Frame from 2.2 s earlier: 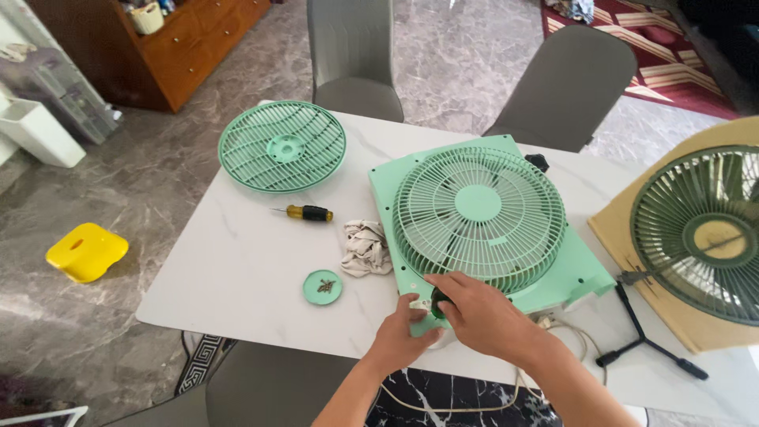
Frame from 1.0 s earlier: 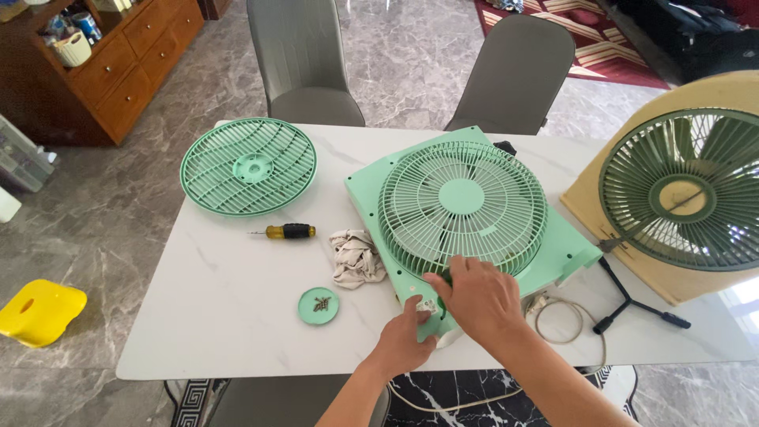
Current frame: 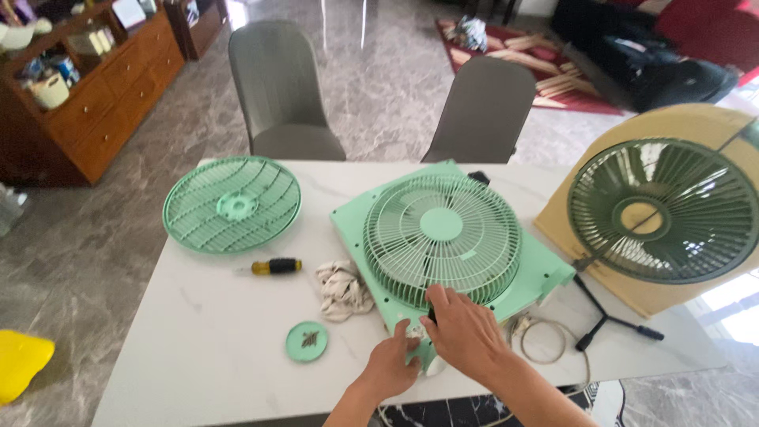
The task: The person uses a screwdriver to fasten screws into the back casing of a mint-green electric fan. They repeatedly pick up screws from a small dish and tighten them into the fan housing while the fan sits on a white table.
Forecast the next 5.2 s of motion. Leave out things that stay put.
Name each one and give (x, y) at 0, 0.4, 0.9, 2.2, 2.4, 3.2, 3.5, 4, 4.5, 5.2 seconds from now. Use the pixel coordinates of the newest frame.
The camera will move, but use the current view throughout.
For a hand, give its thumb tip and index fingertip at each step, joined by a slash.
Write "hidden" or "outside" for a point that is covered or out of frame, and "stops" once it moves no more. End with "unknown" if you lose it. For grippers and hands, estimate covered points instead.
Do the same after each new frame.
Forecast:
mint-green box fan: (444, 253) (442, 256) (440, 261) (420, 257) (423, 256) (458, 176) (466, 183) (463, 196) (476, 192) (476, 192)
green and black screwdriver: (433, 313) (447, 276) (510, 220) (489, 206) (493, 208) (555, 161) (564, 176) (564, 195) (581, 173) (371, 297)
left hand: (415, 361)/(407, 321) (415, 357)/(409, 333) (393, 320)/(394, 320) (347, 235)/(343, 259) (349, 226)/(346, 248) (401, 117)/(371, 110) (406, 147)/(366, 132) (397, 171)/(368, 157) (411, 181)/(370, 156) (301, 355)/(298, 350)
right hand: (423, 320)/(435, 301) (446, 261)/(466, 243) (531, 189)/(528, 196) (457, 201)/(471, 207) (461, 200)/(473, 207) (536, 133)/(537, 135) (550, 148)/(548, 144) (545, 173)/(544, 157) (550, 171)/(558, 158) (357, 269)/(367, 274)

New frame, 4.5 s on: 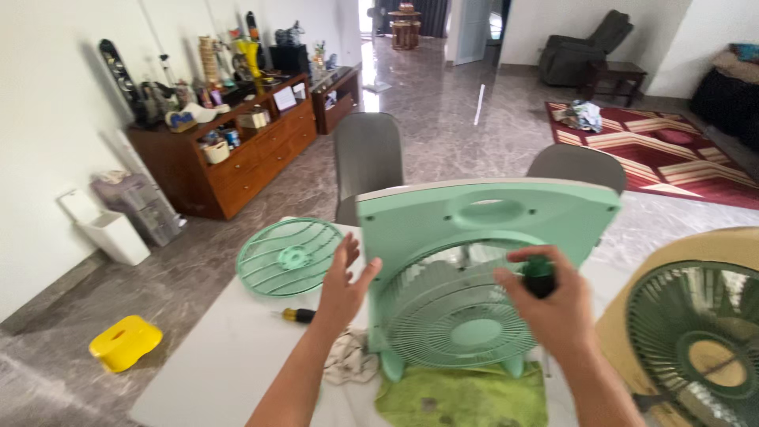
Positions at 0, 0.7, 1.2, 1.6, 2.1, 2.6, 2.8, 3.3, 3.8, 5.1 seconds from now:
green and black screwdriver: (537, 280) (332, 361) (354, 379) (364, 384) (411, 377) (480, 375) (479, 371) (436, 355) (419, 337) (389, 291)
small metal screw: hidden hidden hidden hidden (339, 343) (397, 316) (398, 310) (370, 287) (382, 263) (360, 223)
left hand: (375, 261)/(352, 234) (285, 402)/(285, 397) (294, 397)/(301, 391) (300, 392)/(305, 385) (328, 337)/(332, 335) (386, 314)/(391, 315) (388, 309)/(391, 310) (363, 282)/(366, 281) (378, 259)/(380, 256) (364, 226)/(362, 193)
right hand: (500, 272)/(516, 260) (325, 332)/(336, 339) (360, 361)/(369, 364) (372, 367)/(381, 368) (430, 382)/(440, 370) (500, 389)/(518, 374) (496, 389)/(511, 372) (440, 377)/(455, 347) (420, 358)/(433, 329) (371, 304)/(402, 298)

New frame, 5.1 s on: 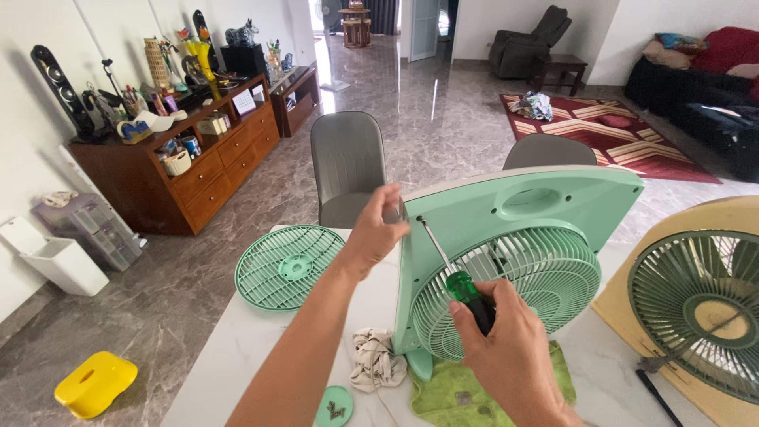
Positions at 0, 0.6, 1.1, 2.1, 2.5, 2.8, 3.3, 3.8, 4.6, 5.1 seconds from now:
green and black screwdriver: (463, 288) (454, 284) (453, 280) (459, 276) (460, 273) (457, 263) (451, 272) (454, 272) stops
left hand: (408, 224)/(399, 189) (418, 234)/(409, 197) stops
right hand: (449, 304)/(474, 294) (445, 301)/(473, 284) (444, 298)/(473, 285) (456, 304)/(483, 273) (452, 292)/(485, 266) (458, 277)/(480, 286) (452, 276)/(471, 290) (457, 276)/(476, 289) (454, 281)/(484, 283) (455, 288)/(481, 297)

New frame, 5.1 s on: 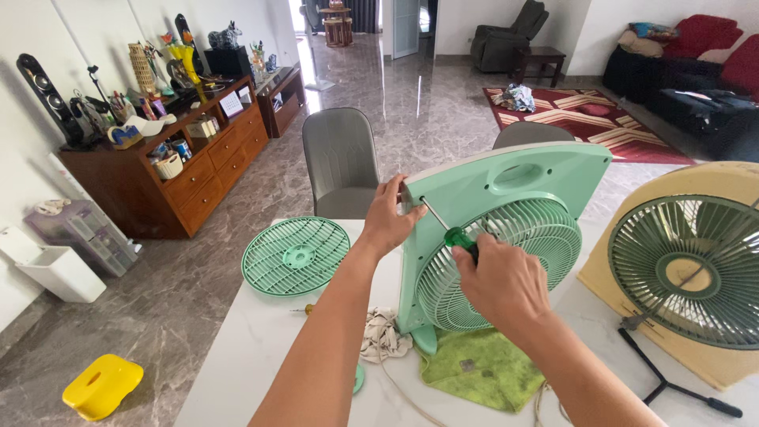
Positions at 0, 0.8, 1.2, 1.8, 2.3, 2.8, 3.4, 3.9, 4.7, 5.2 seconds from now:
right hand: (457, 252)/(480, 259) (446, 261)/(477, 237) (478, 231)/(462, 250) (473, 228)/(470, 247) (477, 231)/(462, 251) (475, 232)/(463, 257) (471, 229)/(460, 253) (469, 231)/(459, 252) (459, 239)/(467, 258) (460, 235)/(461, 257)

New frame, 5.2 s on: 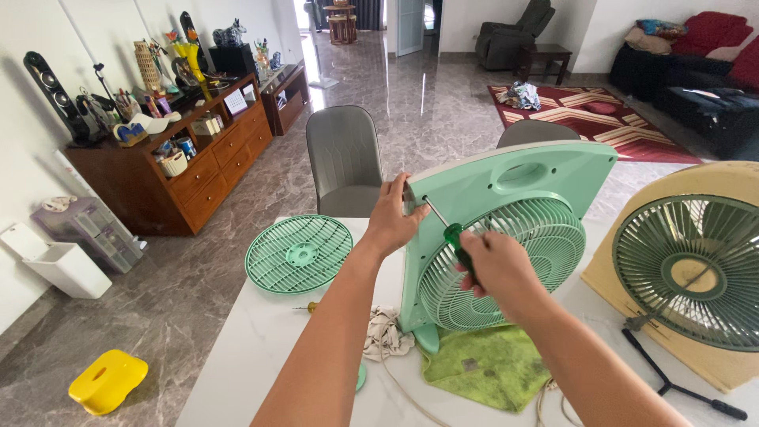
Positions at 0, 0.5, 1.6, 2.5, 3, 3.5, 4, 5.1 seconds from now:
green and black screwdriver: (457, 238) (453, 240) (411, 352) (405, 367) (477, 323) (588, 280) (610, 270) (647, 246)
small metal screw: hidden hidden hidden hidden hidden (505, 245) (525, 238) (607, 177)
left hand: (426, 209)/(405, 174) (426, 211)/(404, 175) (355, 352)/(355, 351) (355, 381)/(356, 379) (403, 308)/(405, 303) (497, 244)/(506, 242) (520, 234)/(527, 236) (593, 171)/(579, 162)
right hand: (465, 234)/(465, 256) (451, 248)/(470, 249) (409, 362)/(422, 359) (403, 376)/(417, 371) (483, 338)/(489, 332) (598, 296)/(602, 285) (618, 285)/(621, 277) (648, 258)/(655, 257)

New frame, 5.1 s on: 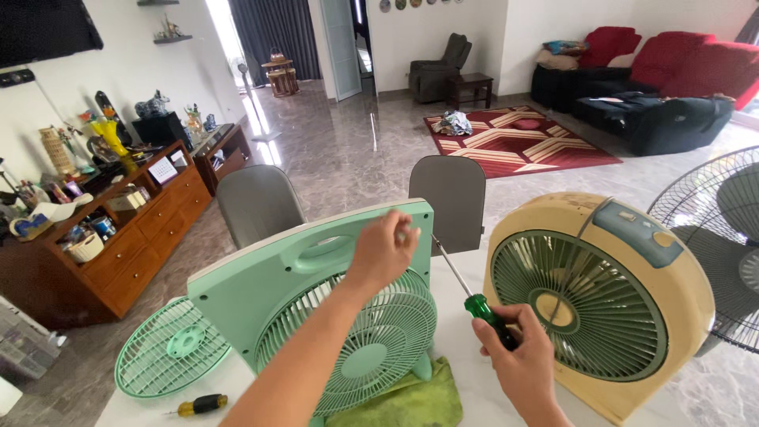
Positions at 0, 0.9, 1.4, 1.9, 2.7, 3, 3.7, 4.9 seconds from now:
green and black screwdriver: (479, 308) (473, 278) (467, 265) (467, 258) (466, 256) (467, 259) (472, 286) (412, 283)
small metal screw: (434, 238) (435, 222) (432, 219) hidden hidden hidden (427, 227) (373, 239)
left hand: (418, 234)/(408, 225) (426, 226)/(408, 205) (426, 224)/(408, 205) (425, 224)/(409, 205) (427, 224)/(409, 207) (426, 225)/(408, 207) (404, 229)/(397, 190) (370, 231)/(353, 220)
right hand: (478, 323)/(490, 318) (467, 288)/(485, 284) (462, 275)/(481, 273) (461, 268)/(482, 264) (465, 266)/(484, 255) (465, 270)/(485, 262) (469, 300)/(489, 293) (408, 297)/(431, 287)

